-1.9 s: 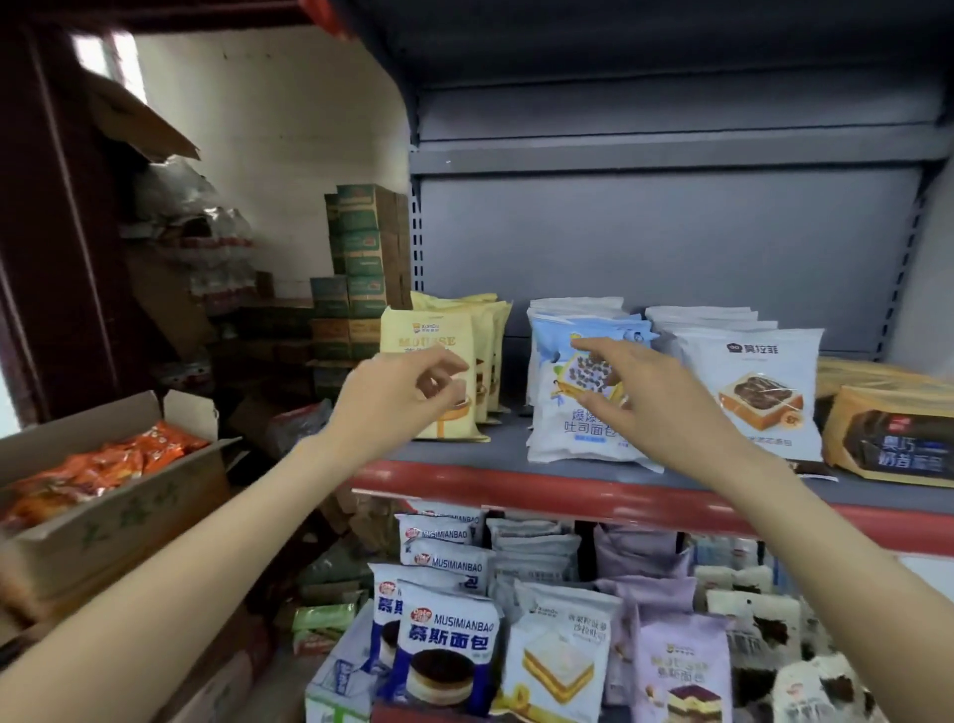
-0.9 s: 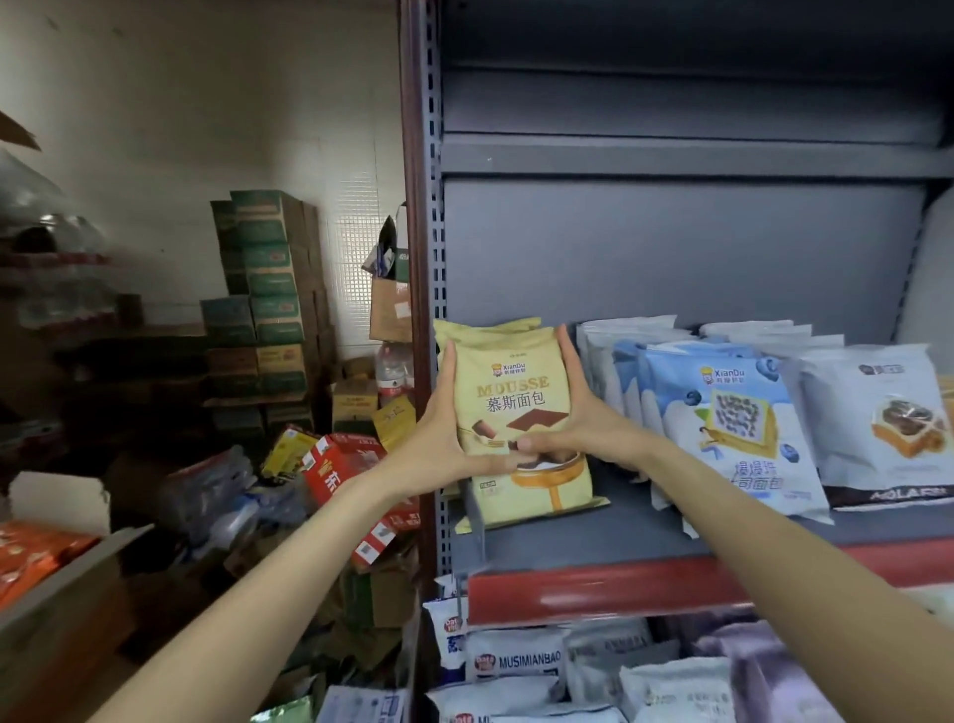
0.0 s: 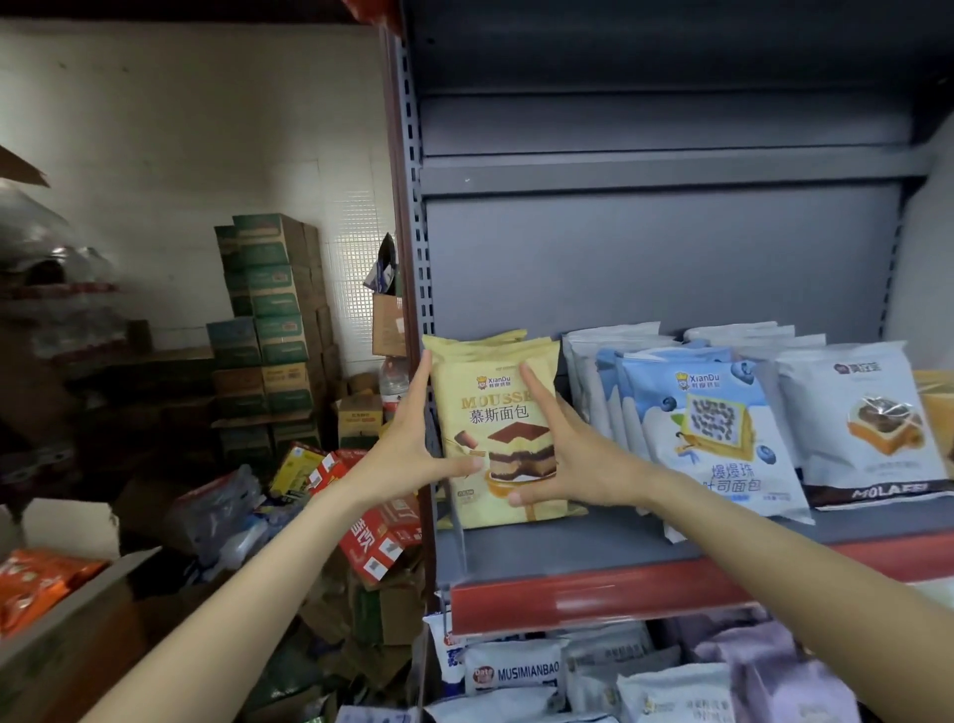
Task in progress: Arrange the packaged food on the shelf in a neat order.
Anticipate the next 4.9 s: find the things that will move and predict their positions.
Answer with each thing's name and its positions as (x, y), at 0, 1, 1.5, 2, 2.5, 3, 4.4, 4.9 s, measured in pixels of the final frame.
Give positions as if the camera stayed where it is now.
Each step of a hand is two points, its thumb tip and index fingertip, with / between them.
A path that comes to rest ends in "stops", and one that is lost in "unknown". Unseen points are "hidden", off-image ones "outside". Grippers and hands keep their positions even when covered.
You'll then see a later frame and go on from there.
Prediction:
yellow mousse bread packet: (502, 438) (510, 440) (500, 432) (485, 415) (485, 415) hidden hidden hidden
left hand: (492, 458)/(428, 342) (489, 416)/(480, 335) (480, 476)/(483, 348) (510, 515)/(515, 488) outside outside/(434, 715) outside outside
right hand: (500, 497)/(519, 359) (503, 304)/(498, 306) (529, 498)/(494, 373) (648, 565)/(626, 532) outside outside/(583, 713) (530, 677)/(498, 673) (529, 624)/(508, 618)

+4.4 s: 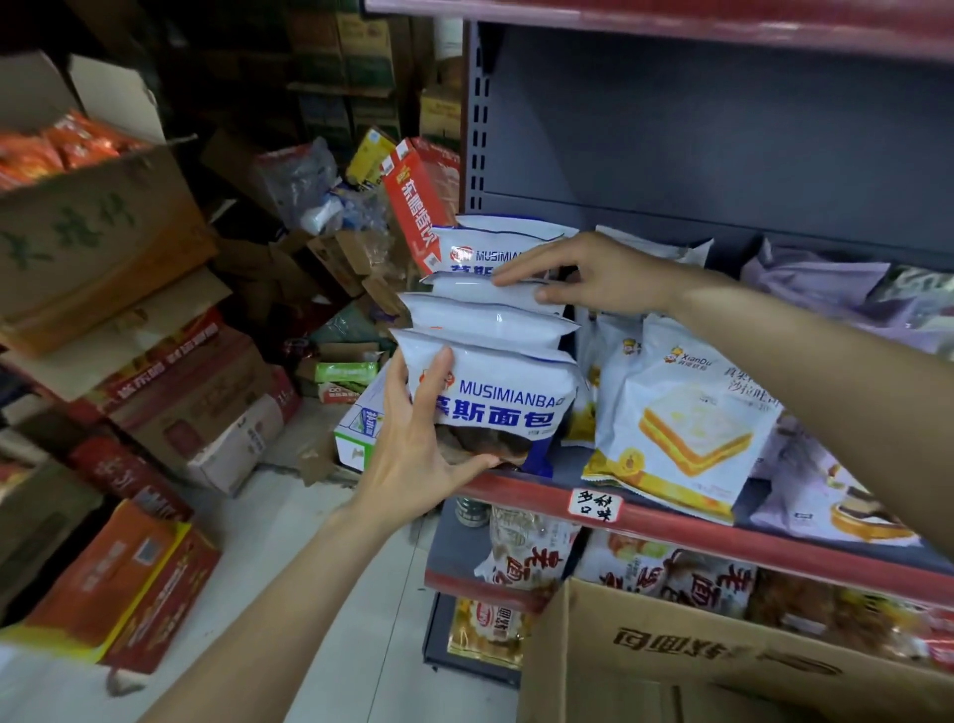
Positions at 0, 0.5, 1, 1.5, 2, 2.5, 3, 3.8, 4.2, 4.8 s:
blue and white Musimianbao packet: (486, 407) (492, 395) (499, 403) (503, 404) (501, 401) (487, 382) (489, 386) (475, 386) stops
white pineapple toast packet: (690, 420) (690, 420) (690, 420) (690, 420) (690, 420) (690, 420) (690, 420) (662, 406) (644, 404) (666, 399)
left hand: (503, 455)/(448, 334) (519, 437)/(468, 316) (555, 341)/(520, 240) (548, 326)/(519, 268) (531, 293)/(508, 247) (486, 429)/(431, 328) (462, 418)/(390, 329) (663, 444)/(600, 358) (661, 447)/(585, 345) (693, 444)/(612, 334)
right hand: (534, 298)/(495, 280) (553, 246)/(527, 233) (539, 257)/(514, 238) (571, 246)/(542, 240) (551, 242)/(536, 217) (489, 406)/(560, 306) (515, 424)/(586, 318) (674, 437)/(749, 363) (674, 443)/(734, 358) (673, 441)/(747, 352)

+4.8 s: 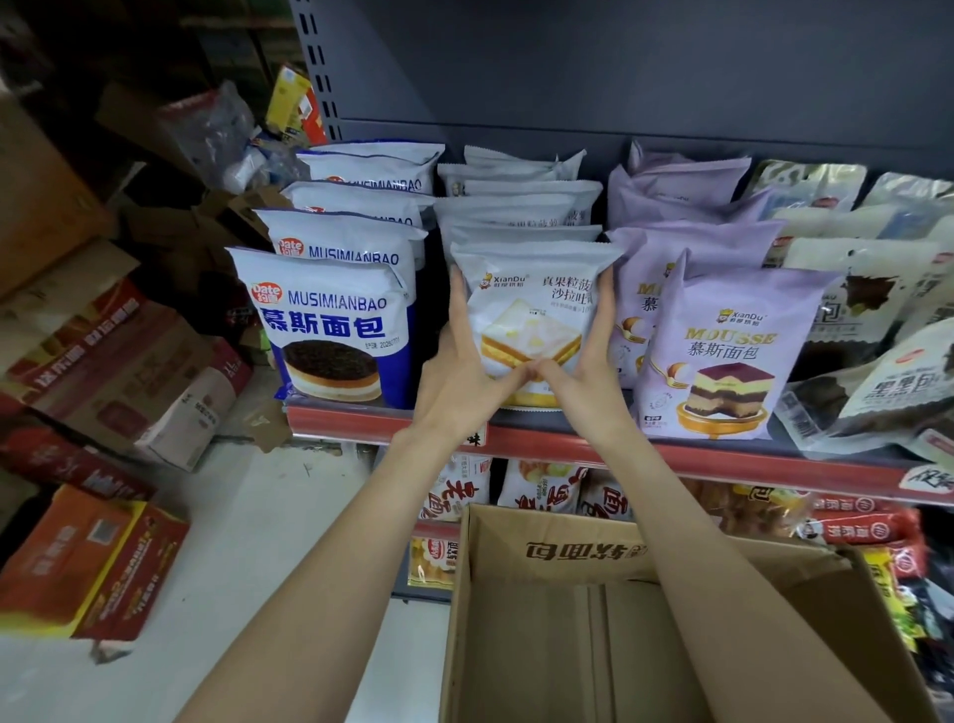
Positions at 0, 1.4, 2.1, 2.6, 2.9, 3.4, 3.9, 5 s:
white pineapple toast packet: (532, 322) (522, 344) (522, 341) (523, 340) (523, 338) (524, 335) (522, 338) (517, 330)
left hand: (547, 362)/(456, 258) (528, 376)/(538, 222) (538, 402)/(552, 249) (538, 399)/(553, 248) (536, 401)/(551, 251) (544, 396)/(512, 251) (540, 391)/(495, 247) (537, 403)/(492, 273)
right hand: (534, 362)/(594, 264) (540, 224)/(544, 215) (541, 166)/(530, 151) (573, 167)/(557, 165) (568, 158)/(558, 148) (542, 168)/(533, 169) (525, 186)/(524, 174) (529, 234)/(522, 219)

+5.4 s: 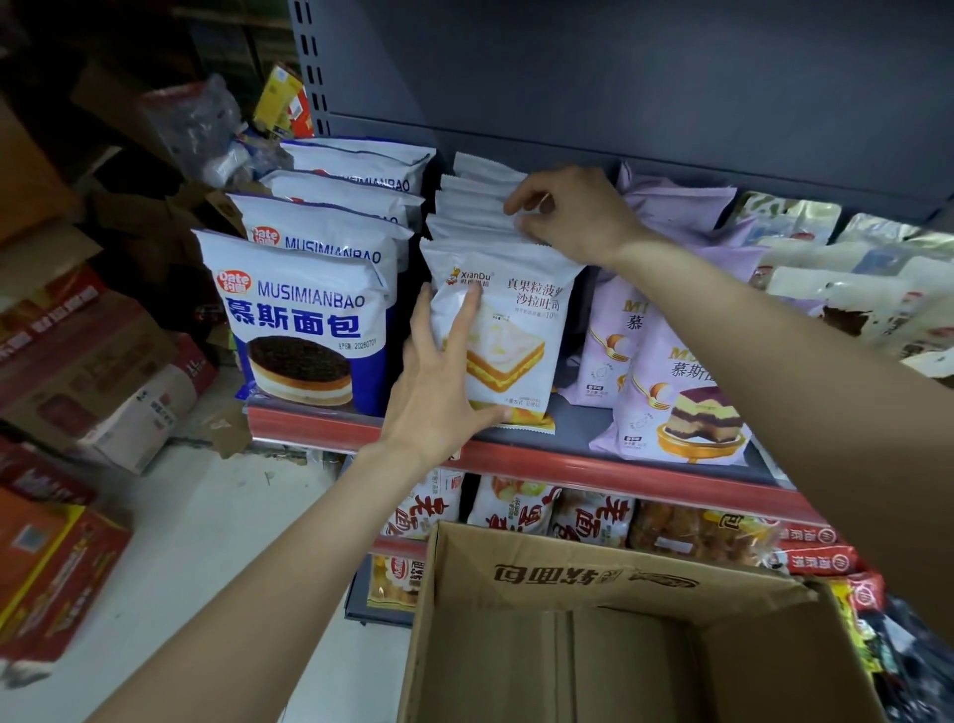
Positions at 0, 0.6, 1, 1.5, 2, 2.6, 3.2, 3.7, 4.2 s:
purple mousse bread packet: (689, 391) (689, 391) (689, 391) (689, 391) (712, 365) (688, 367) (684, 373) (676, 368) (670, 369)
left hand: (512, 408)/(471, 277) (509, 411)/(483, 281) (515, 409)/(463, 262) (508, 385)/(452, 255) (703, 417)/(658, 282) (654, 405)/(640, 282) (684, 453)/(722, 304) (665, 444)/(709, 301) (673, 445)/(712, 301)
right hand: (517, 215)/(508, 203) (511, 206)/(503, 203) (536, 374)/(537, 280) (522, 412)/(532, 310) (689, 432)/(747, 338) (683, 433)/(735, 330) (823, 224)/(783, 213) (700, 215)/(686, 184) (690, 207)/(693, 202)

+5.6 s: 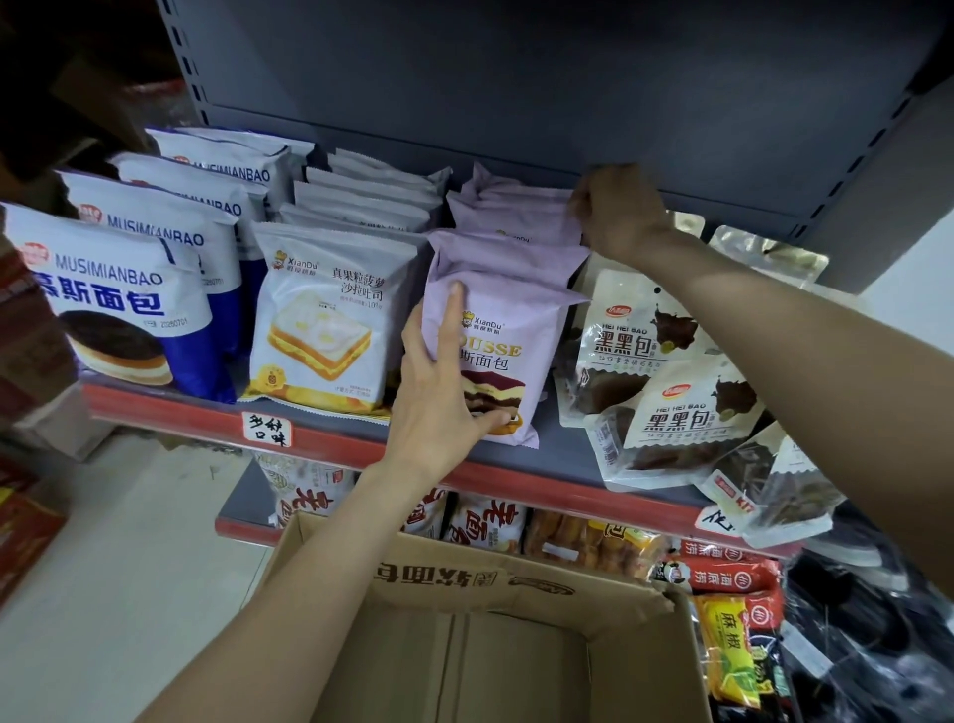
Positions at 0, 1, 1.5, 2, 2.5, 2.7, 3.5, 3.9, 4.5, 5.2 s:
cream chocolate bread pouch: (674, 422) (674, 422) (674, 422) (674, 422) (675, 409) (612, 405) (645, 407) (653, 388) (668, 385) (677, 390)
cream chocolate bread pouch: (775, 484) (775, 484) (775, 484) (775, 484) (803, 432) (789, 434) (831, 454) (818, 447) stops
left hand: (518, 413)/(455, 279) (478, 397)/(433, 276) (482, 422)/(453, 320) (624, 533)/(612, 492) (625, 446)/(611, 440) (567, 430)/(544, 417) (617, 451)/(564, 354) (628, 433)/(572, 319) (639, 423)/(590, 319) (666, 445)/(591, 326)
right hand: (591, 188)/(590, 199) (513, 407)/(555, 292) (573, 487)/(571, 403) (820, 611)/(867, 542) (737, 521)/(799, 463) (736, 494)/(803, 459) (794, 487)/(822, 442) (789, 281)/(747, 274) (712, 259)/(675, 263) (712, 264)/(691, 266)

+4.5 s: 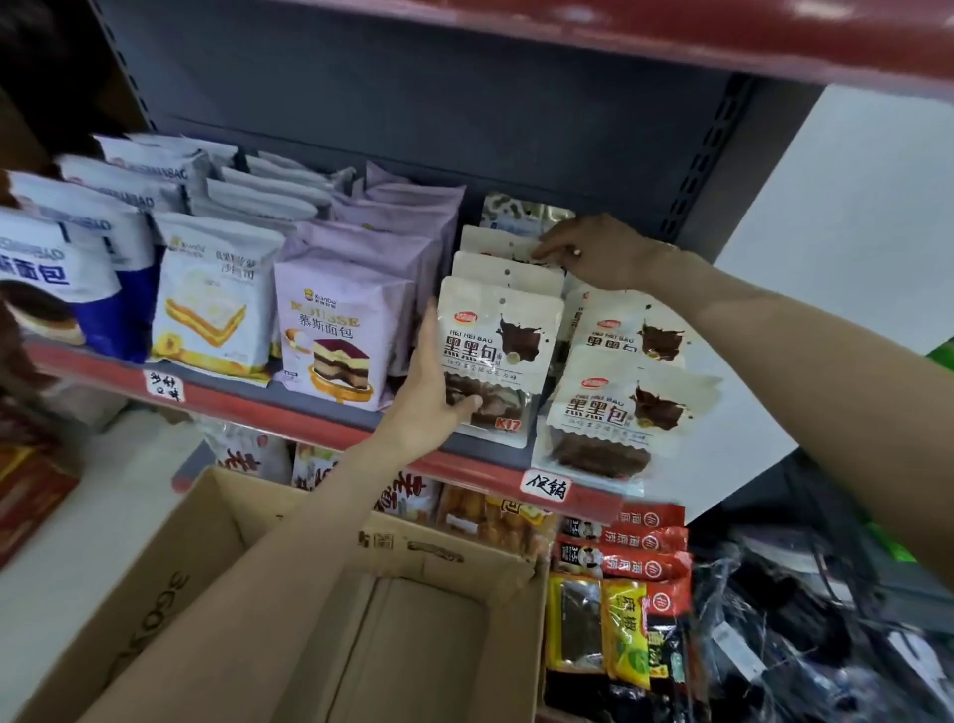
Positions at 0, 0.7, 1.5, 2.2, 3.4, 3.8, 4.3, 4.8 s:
cream chocolate bread pouch: (619, 422) (619, 422) (619, 422) (611, 391) (619, 389) (619, 383) (613, 391) (603, 393)
left hand: (480, 395)/(430, 299) (503, 416)/(424, 304) (519, 420)/(476, 369) (597, 444)/(576, 387) (593, 443)/(581, 389) (590, 440)/(584, 380) (518, 428)/(451, 361) (516, 415)/(458, 360)
right hand: (559, 249)/(535, 254) (545, 252)/(544, 256) (692, 251)/(664, 258) (681, 255)/(667, 276) (620, 450)/(639, 420) (617, 453)/(634, 409) (619, 447)/(620, 409) (610, 450)/(612, 408)

